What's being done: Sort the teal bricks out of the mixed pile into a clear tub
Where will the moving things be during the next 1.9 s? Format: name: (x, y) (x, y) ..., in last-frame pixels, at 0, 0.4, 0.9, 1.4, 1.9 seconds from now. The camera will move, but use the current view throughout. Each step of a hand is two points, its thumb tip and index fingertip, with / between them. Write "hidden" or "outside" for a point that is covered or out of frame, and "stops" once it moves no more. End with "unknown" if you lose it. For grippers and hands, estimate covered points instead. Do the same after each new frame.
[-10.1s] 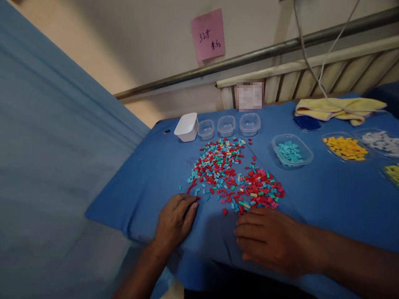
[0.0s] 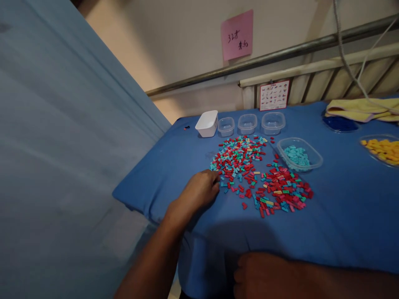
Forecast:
right hand: outside outside (218, 279)/(222, 276) (219, 275)/(222, 276) (220, 278)/(226, 279)

